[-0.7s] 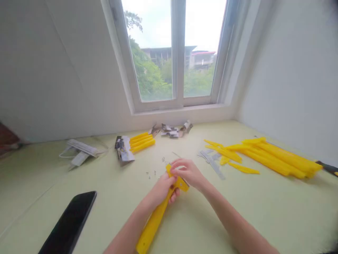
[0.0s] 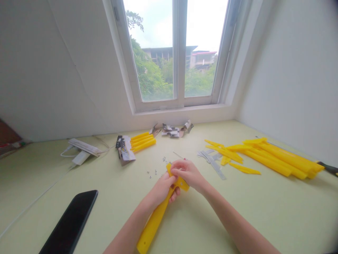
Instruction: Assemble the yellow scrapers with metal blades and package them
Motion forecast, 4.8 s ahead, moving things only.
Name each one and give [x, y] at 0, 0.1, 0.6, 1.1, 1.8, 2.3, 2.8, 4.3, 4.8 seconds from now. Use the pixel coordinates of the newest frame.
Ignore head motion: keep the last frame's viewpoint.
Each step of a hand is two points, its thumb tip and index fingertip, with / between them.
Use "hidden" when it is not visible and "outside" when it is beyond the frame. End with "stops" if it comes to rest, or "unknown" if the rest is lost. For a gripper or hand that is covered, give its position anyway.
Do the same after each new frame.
yellow scraper with metal blade: [162, 207] [163, 206] [162, 206] [161, 205] [165, 201] [181, 175] [181, 176] [150, 177] [149, 176]
left hand: [177, 173]/[182, 176] [178, 173]/[182, 176] [178, 173]/[182, 178] [178, 174]/[183, 177] [177, 174]/[173, 162] [175, 190]/[189, 178] [172, 191]/[190, 180] [157, 164]/[154, 152] [156, 161]/[152, 150]
right hand: [175, 171]/[172, 173] [174, 172]/[172, 173] [173, 171]/[175, 167] [176, 172]/[175, 173] [182, 169]/[184, 174] [187, 166]/[191, 169] [186, 166]/[189, 169] [171, 169]/[166, 169] [172, 168]/[169, 172]

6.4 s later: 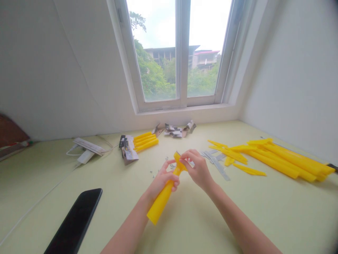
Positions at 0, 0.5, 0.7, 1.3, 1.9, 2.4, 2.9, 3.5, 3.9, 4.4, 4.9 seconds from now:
yellow scraper with metal blade: [168, 186] [168, 187] [165, 184] [160, 180] stops
left hand: [178, 178]/[177, 161] [178, 176]/[176, 160] [174, 174]/[172, 158] [168, 166]/[163, 154] stops
right hand: [183, 160]/[181, 162] [181, 160]/[180, 163] [188, 156]/[185, 157] [198, 150]/[197, 150] [195, 153]/[194, 151] [194, 153]/[193, 151] [194, 154]/[193, 152] [194, 153]/[193, 152] [194, 153]/[191, 154] [193, 153]/[194, 155] [194, 154]/[190, 149]

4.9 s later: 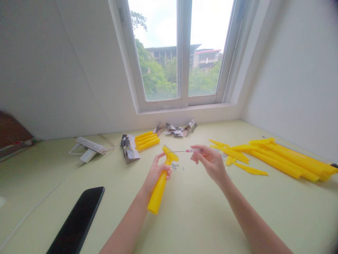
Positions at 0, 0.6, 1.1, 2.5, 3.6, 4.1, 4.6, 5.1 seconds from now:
right hand: [196, 153]/[192, 148] [196, 153]/[195, 159] [193, 154]/[198, 159] [197, 151]/[198, 155] [197, 151]/[199, 157] [197, 151]/[198, 155] [196, 151]/[196, 151] [195, 152]/[195, 152]

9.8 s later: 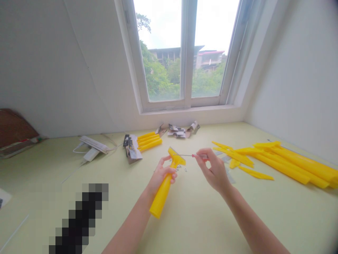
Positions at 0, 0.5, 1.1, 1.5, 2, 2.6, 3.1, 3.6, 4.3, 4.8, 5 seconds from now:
small screwdriver with clear and red handle: [194, 156] [195, 154] [194, 155] [193, 155] [194, 156] [199, 155] [190, 162] hidden hidden hidden hidden
left hand: [175, 171]/[172, 157] [174, 171]/[172, 157] [174, 170]/[171, 157] [175, 171]/[172, 157] [174, 170]/[171, 157] [170, 166]/[166, 154] [171, 166]/[166, 154] [171, 167]/[167, 154] [173, 168]/[170, 155] stops
right hand: [198, 157]/[198, 156] [198, 154]/[200, 156] [198, 156]/[199, 156] [198, 156]/[198, 157] [196, 158]/[197, 158] [198, 157]/[202, 159] [190, 162]/[188, 164] [183, 165]/[182, 170] [189, 158]/[186, 157] [185, 160]/[183, 160] [185, 161]/[183, 159]

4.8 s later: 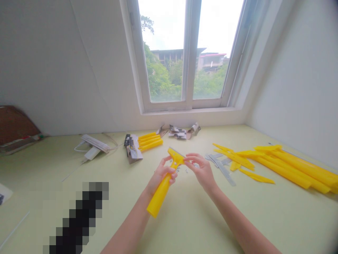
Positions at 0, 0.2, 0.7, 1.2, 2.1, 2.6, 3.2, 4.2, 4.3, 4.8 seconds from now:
small screwdriver with clear and red handle: hidden hidden hidden [192, 165] [198, 156] stops
left hand: [175, 171]/[173, 157] [175, 171]/[173, 157] [174, 171]/[173, 157] [170, 167]/[167, 155] stops
right hand: [186, 161]/[184, 161] [186, 162]/[184, 160] [186, 162]/[185, 160] [195, 166]/[194, 166] [203, 158]/[200, 157] [202, 159]/[199, 159] [200, 159]/[197, 160] [199, 155]/[201, 161] [200, 155]/[199, 158] [201, 155]/[200, 156]

